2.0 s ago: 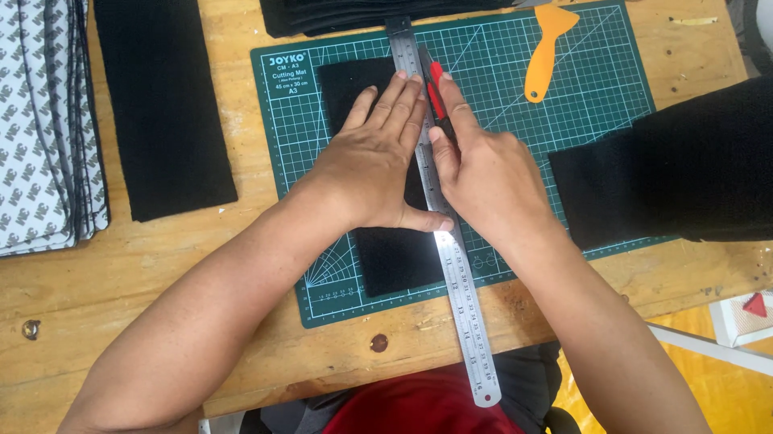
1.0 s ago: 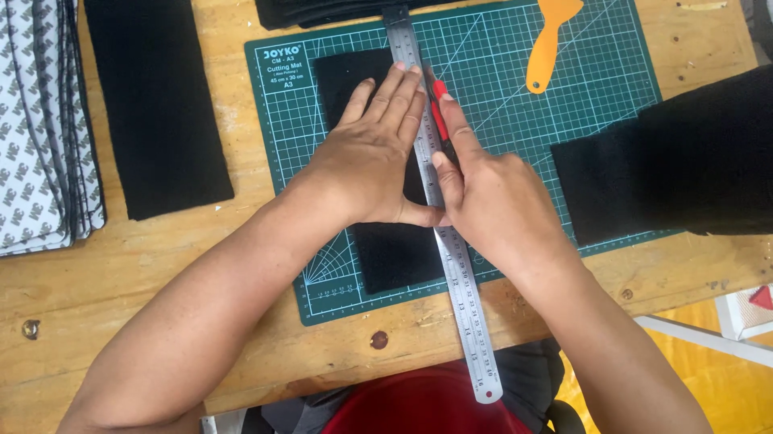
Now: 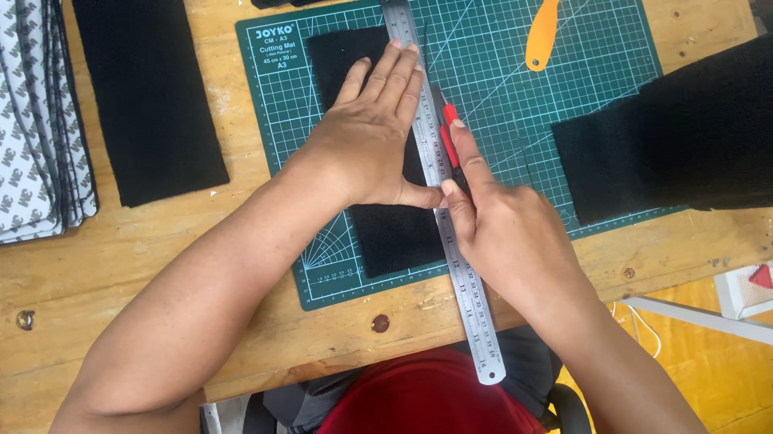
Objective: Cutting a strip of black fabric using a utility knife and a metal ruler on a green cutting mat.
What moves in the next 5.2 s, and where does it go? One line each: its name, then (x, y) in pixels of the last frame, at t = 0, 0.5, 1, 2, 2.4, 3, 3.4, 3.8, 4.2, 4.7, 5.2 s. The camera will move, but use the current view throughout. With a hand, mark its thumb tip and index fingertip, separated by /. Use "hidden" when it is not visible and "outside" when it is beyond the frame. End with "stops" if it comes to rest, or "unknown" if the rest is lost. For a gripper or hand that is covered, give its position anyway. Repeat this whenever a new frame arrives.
red utility knife: (454, 148) (461, 178) (469, 211) (514, 259) (460, 269) (453, 266) (457, 266) (458, 264) (490, 259) (486, 232) (484, 229)
left hand: (450, 206)/(420, 69) (452, 207)/(419, 67) (451, 207)/(422, 65) (445, 208)/(418, 67) (445, 209)/(417, 67) (447, 205)/(422, 77) (441, 208)/(428, 136) (452, 245)/(433, 128) stops
right hand: (447, 190)/(459, 122) (455, 222)/(465, 154) (463, 260)/(475, 189) (493, 310)/(527, 247) (447, 311)/(477, 265) (447, 308)/(470, 264) (450, 310)/(476, 266) (450, 309)/(476, 264) (481, 309)/(514, 255) (474, 275)/(497, 209) (470, 274)/(493, 207)

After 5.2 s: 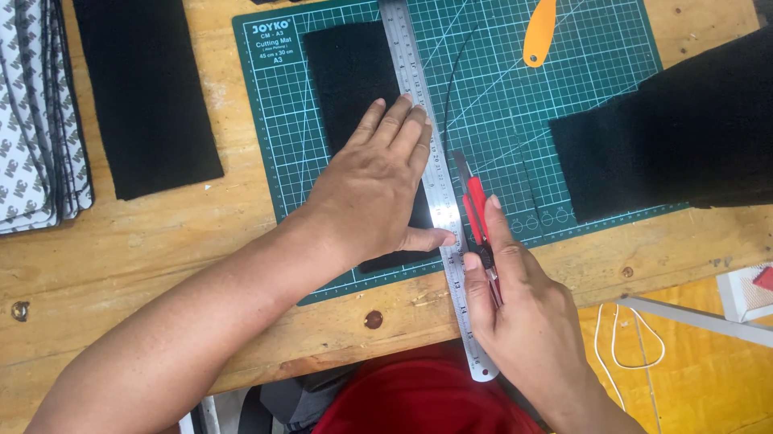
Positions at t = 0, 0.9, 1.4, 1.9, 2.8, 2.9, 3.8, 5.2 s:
red utility knife: (481, 224) (471, 229) (471, 240) (479, 268) (495, 311) (496, 316) (475, 234) (477, 240)
right hand: (466, 270)/(491, 202) (461, 270)/(469, 190) (464, 284)/(471, 205) (471, 319)/(480, 241) (480, 371)/(491, 290) (484, 373)/(496, 294) (468, 276)/(481, 199) (470, 282)/(481, 204)

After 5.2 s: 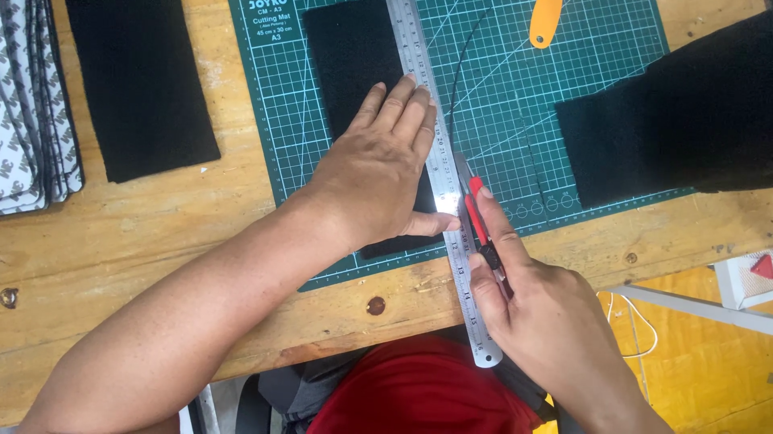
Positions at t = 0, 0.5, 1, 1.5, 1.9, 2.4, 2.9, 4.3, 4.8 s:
red utility knife: (482, 225) (481, 254) (490, 289) (497, 309) (548, 311) (578, 138) stops
metal ruler: (440, 163) (439, 163) (437, 160) (436, 160) (437, 158) (438, 167) (445, 170) (443, 168) (487, 166)
left hand: (459, 230)/(434, 104) (457, 231)/(432, 107) (454, 232)/(433, 106) (453, 230)/(430, 106) (455, 229)/(434, 104) (460, 229)/(436, 104) (459, 227)/(436, 106) (459, 225)/(441, 98) (453, 201)/(434, 91)
right hand: (474, 268)/(485, 190) (475, 304)/(484, 225) (477, 344)/(490, 266) (485, 364)/(491, 290) (528, 345)/(553, 267) (571, 173)/(597, 124) (469, 205)/(452, 161) (551, 331)/(538, 343) (562, 317)/(573, 313)

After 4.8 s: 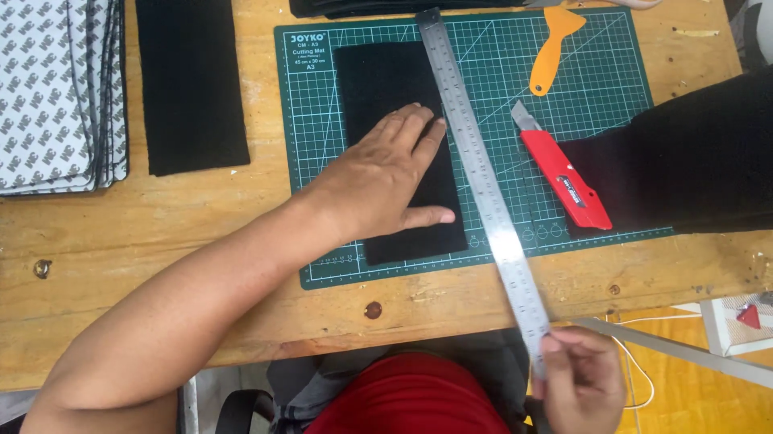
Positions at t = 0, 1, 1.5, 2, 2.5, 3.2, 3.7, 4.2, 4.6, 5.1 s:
metal ruler: (488, 197) (508, 188) stops
black fabric rectangle: (400, 151) (400, 169) (397, 165) (398, 163) (398, 164) (395, 164) (395, 164) (385, 165) (375, 162) (365, 160)
left hand: (453, 220)/(443, 123) (398, 184)/(386, 114) (395, 174)/(376, 112) (365, 147)/(363, 135) (370, 137)/(360, 146) (313, 77)/(288, 96) (365, 159)/(364, 119) (344, 135)/(336, 125) (339, 110)/(328, 115) (366, 134)/(329, 154)
right hand: (549, 341)/(559, 338) (447, 163)/(447, 134) (422, 184)/(415, 130) (419, 179)/(416, 134) (418, 180)/(413, 135) (418, 181)/(414, 134) (437, 148)/(440, 124) (413, 181)/(405, 132) (419, 165)/(414, 115) (429, 148)/(424, 112)

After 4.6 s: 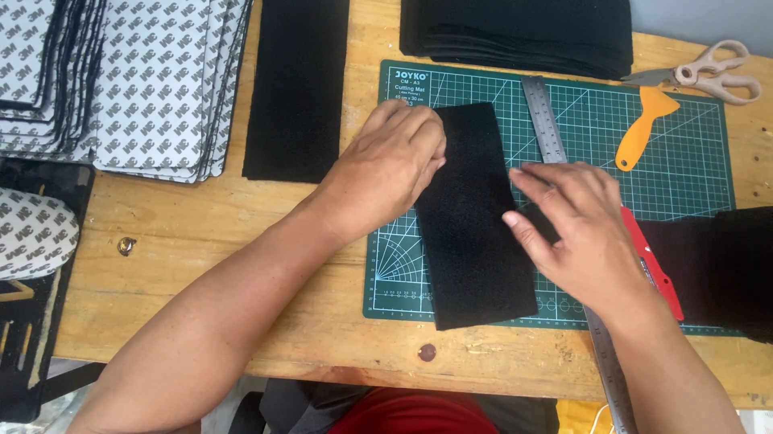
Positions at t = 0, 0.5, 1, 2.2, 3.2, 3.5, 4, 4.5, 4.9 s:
black fabric rectangle: (466, 212) (467, 214) (467, 210) (443, 194) (443, 212) (439, 208) (442, 205) (434, 202) (431, 202)
left hand: (441, 156)/(432, 159) (477, 191)/(431, 200) (457, 239)/(469, 181) (471, 226)/(463, 165) (457, 207)/(432, 177) (450, 205)/(435, 165) (417, 160)/(417, 150) (406, 149)/(406, 139) (369, 136)/(397, 141)
right hand: (505, 222)/(513, 174) (520, 208)/(524, 173) (496, 244)/(509, 196) (500, 253)/(511, 189) (506, 222)/(520, 179) (495, 235)/(497, 199) (536, 289)/(535, 254) (401, 333)/(396, 283) (390, 334)/(388, 287)

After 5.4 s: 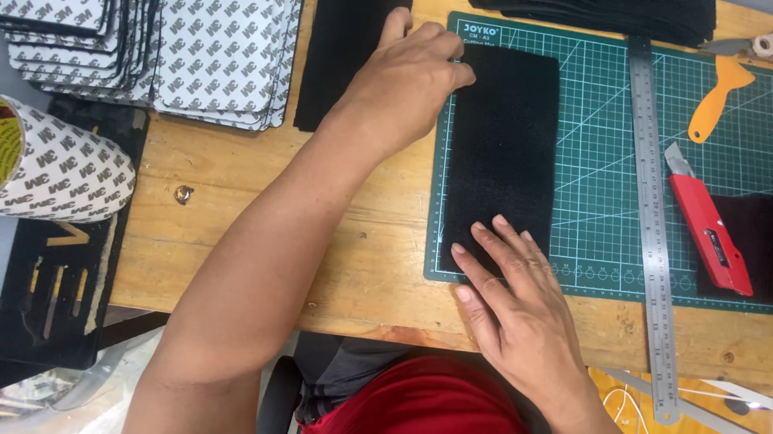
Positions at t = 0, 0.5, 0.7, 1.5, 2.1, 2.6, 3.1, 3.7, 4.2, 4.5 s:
left hand: (417, 88)/(466, 86) (433, 105)/(467, 79) (434, 116)/(465, 82) (439, 112)/(469, 78) (458, 123)/(467, 79) (456, 123)/(466, 81) (456, 123)/(467, 81) (414, 86)/(468, 78) (423, 88)/(465, 76) (432, 87)/(465, 78)

